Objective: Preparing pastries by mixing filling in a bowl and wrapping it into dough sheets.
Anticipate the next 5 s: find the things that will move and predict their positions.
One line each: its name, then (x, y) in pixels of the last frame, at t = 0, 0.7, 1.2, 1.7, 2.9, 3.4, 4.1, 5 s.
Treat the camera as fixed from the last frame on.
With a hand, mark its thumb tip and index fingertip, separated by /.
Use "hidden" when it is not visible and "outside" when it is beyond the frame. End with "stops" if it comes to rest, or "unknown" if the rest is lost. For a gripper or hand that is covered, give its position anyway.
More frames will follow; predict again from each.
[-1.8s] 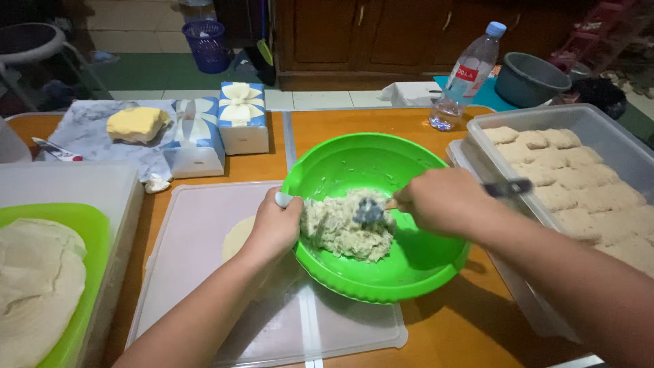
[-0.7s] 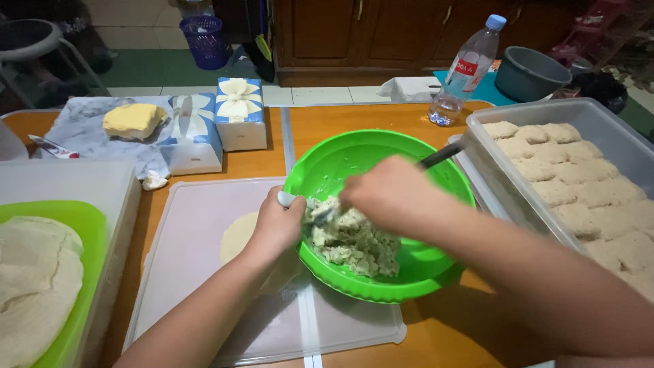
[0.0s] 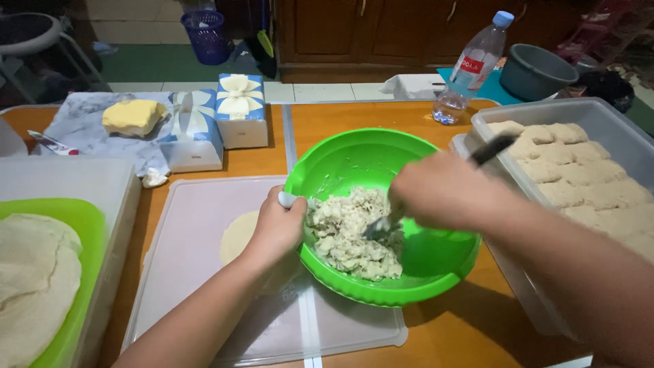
wooden-handled spatula with gray head: (439, 186) (428, 180) (455, 162) (435, 238) (422, 200) (410, 193) (396, 202) (404, 178)
right hand: (417, 213)/(401, 215) (406, 203)/(398, 205) (436, 180)/(440, 180) (405, 260)/(397, 259) (405, 223)/(410, 226) (391, 217)/(398, 220) (377, 225)/(384, 226) (391, 206)/(396, 206)

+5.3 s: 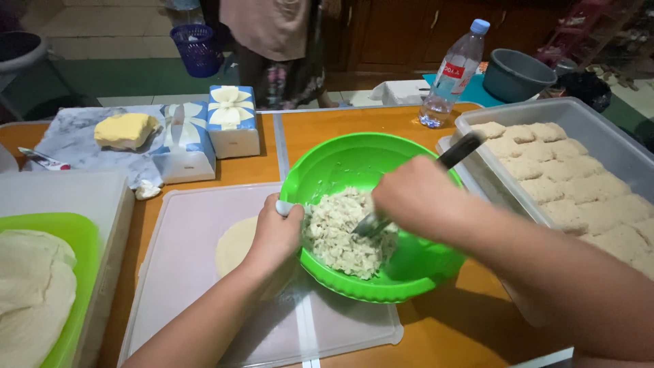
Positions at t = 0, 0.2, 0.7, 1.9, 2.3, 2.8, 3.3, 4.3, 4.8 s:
wooden-handled spatula with gray head: (418, 185) (430, 190) (442, 175) (440, 141) (393, 164) (408, 163) (444, 188) (388, 191) (400, 206)
left hand: (297, 206)/(289, 196) (297, 202)/(291, 194) (299, 204)/(290, 195) (300, 205)/(293, 197) (301, 201)/(296, 195) (299, 202)/(290, 194) (299, 202)/(290, 194) (303, 203)/(298, 195) (304, 198)/(301, 190)
right hand: (395, 207)/(401, 208) (420, 208)/(424, 211) (420, 201)/(410, 208) (423, 168)/(396, 180) (380, 180)/(368, 184) (388, 193)/(376, 200) (428, 213)/(430, 214) (375, 212)/(379, 214) (382, 234)/(386, 234)

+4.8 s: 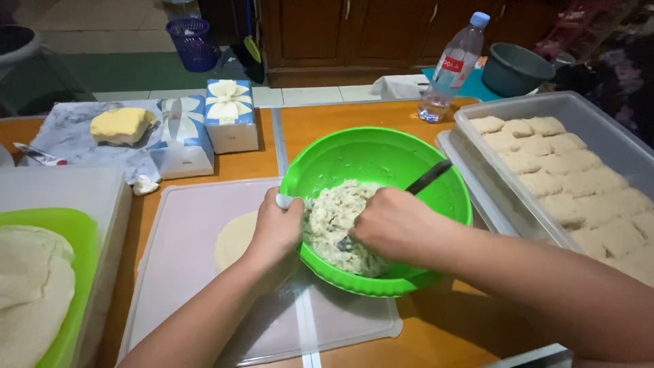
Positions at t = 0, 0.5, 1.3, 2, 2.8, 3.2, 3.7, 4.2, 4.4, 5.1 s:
wooden-handled spatula with gray head: (394, 205) (433, 196) (409, 174) (408, 193) (421, 179) (389, 195) (373, 167) (421, 185) (459, 201) (437, 233)
right hand: (377, 234)/(381, 234) (422, 217)/(421, 218) (387, 202)/(377, 209) (390, 216)/(396, 219) (394, 209)/(378, 213) (378, 217)/(381, 218) (352, 198)/(360, 200) (395, 205)/(400, 205) (434, 218)/(408, 207) (428, 249)/(422, 247)

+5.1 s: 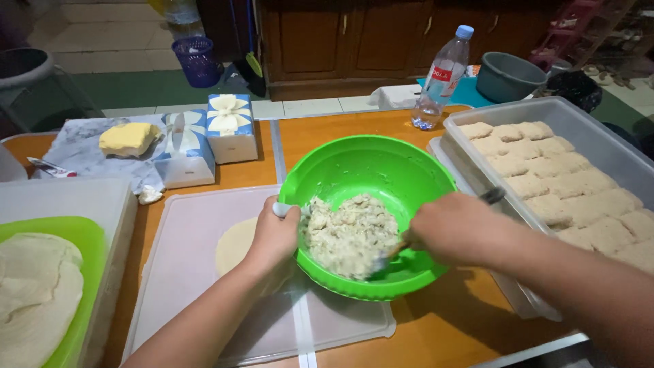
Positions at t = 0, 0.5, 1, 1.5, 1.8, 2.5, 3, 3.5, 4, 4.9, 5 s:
wooden-handled spatula with gray head: (435, 231) (435, 189) (380, 182) (375, 178) (372, 176) (410, 191) (399, 187) (393, 188) (378, 194) (429, 178) (424, 193)
right hand: (427, 247)/(422, 245) (414, 202)/(405, 191) (371, 191)/(379, 195) (376, 187)/(355, 195) (374, 192)/(342, 206) (409, 200)/(382, 208) (392, 200)/(395, 204) (387, 210)/(377, 212) (370, 208)/(375, 210) (422, 197)/(410, 202) (421, 199)/(398, 209)

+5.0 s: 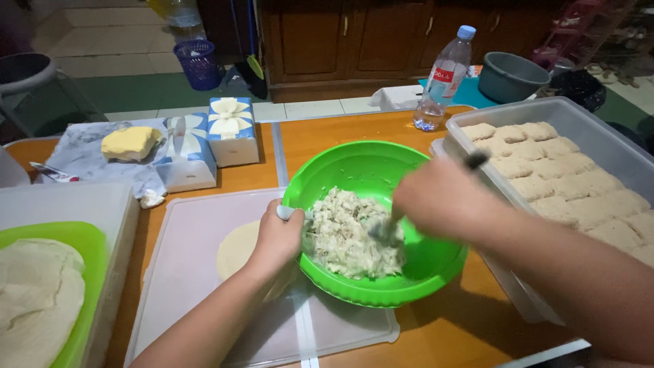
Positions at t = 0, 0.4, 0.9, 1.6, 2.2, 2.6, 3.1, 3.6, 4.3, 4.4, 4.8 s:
green mixing bowl with filling: (377, 224) (378, 223) (376, 225) (376, 224) (377, 223) (377, 223) (374, 224) (379, 223) (374, 234) (372, 228) (359, 203)
wooden-handled spatula with gray head: (428, 197) (423, 157) (444, 229) (432, 188) (439, 149) (432, 155) (429, 174) (454, 232) (427, 239) (434, 228) (427, 200)
left hand: (300, 210)/(295, 203) (299, 211)/(294, 203) (299, 210)/(296, 204) (298, 211)/(291, 203) (299, 212)/(290, 203) (299, 211)/(292, 202) (298, 212)/(293, 205) (302, 213)/(297, 204) (297, 223)/(304, 212) (293, 217)/(295, 211) (286, 194)/(289, 192)
right hand: (425, 204)/(402, 213) (425, 165)/(415, 169) (437, 250)/(416, 252) (422, 206)/(419, 211) (437, 166)/(417, 175) (423, 167)/(409, 178) (422, 190)/(428, 197) (474, 229)/(470, 220) (472, 233)/(430, 209) (443, 245)/(416, 216) (435, 207)/(428, 182)

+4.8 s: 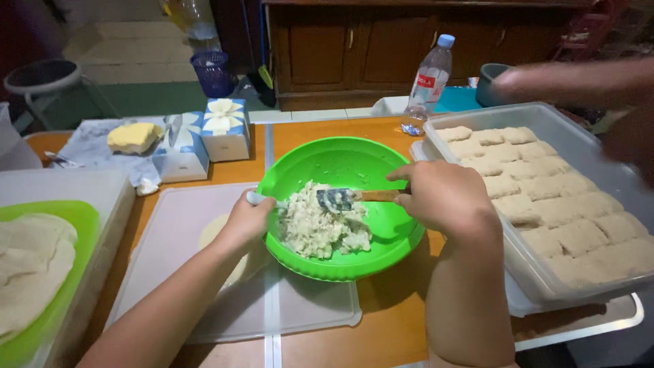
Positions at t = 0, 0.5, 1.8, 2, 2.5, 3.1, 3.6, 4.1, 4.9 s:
green mixing bowl with filling: (342, 208) (352, 213) (359, 217) (358, 220) (357, 222) stops
wooden-handled spatula with gray head: (393, 196) hidden (397, 198) (406, 186) (372, 158) (374, 182) (349, 168) (350, 164) (371, 182)
left hand: (273, 201)/(276, 199) (283, 208)/(286, 204) (286, 210)/(283, 205) (283, 214)/(278, 208) (283, 214)/(268, 210) stops
right hand: (400, 202)/(394, 181) (405, 194)/(401, 178) (404, 207)/(399, 188) (416, 190)/(406, 176) (378, 169)/(380, 167) (384, 186)/(364, 189) (350, 183)/(344, 186) (354, 181)/(341, 189) (376, 188)/(370, 196)

